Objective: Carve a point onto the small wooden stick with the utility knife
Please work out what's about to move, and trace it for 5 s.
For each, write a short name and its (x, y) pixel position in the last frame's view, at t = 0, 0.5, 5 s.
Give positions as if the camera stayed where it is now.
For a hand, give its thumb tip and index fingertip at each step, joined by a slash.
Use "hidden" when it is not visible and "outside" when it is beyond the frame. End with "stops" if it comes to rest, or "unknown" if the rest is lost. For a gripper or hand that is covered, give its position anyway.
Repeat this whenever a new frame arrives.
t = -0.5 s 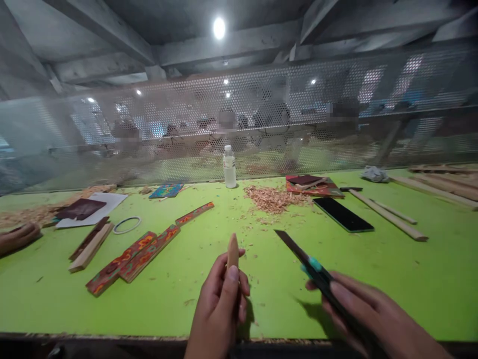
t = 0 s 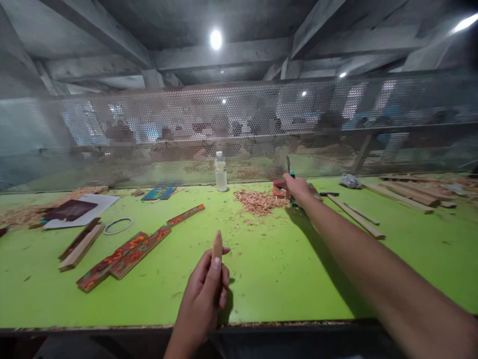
black and teal utility knife: (291, 179) (276, 189) (255, 253)
right hand: (275, 181)/(278, 181) (265, 190)/(270, 188) (259, 263)/(249, 249)

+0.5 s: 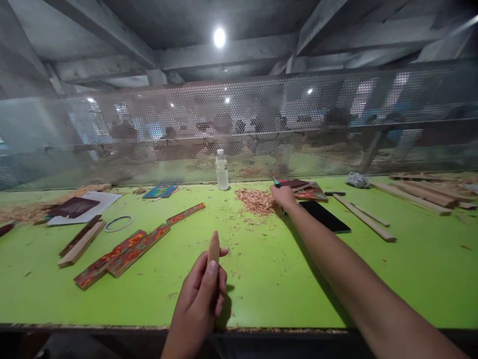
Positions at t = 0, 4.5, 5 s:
small pointed wooden stick: (214, 267) hidden (226, 265)
black and teal utility knife: (278, 187) (253, 253) (251, 249)
right hand: (267, 189)/(271, 186) (257, 264)/(247, 249) (251, 260)/(243, 240)

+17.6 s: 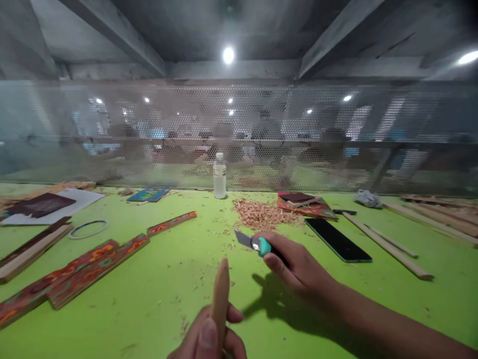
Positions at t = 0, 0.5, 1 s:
black and teal utility knife: (263, 246) (266, 251) (266, 236)
right hand: (264, 250)/(257, 249) (263, 258)/(261, 260) (254, 245)/(258, 243)

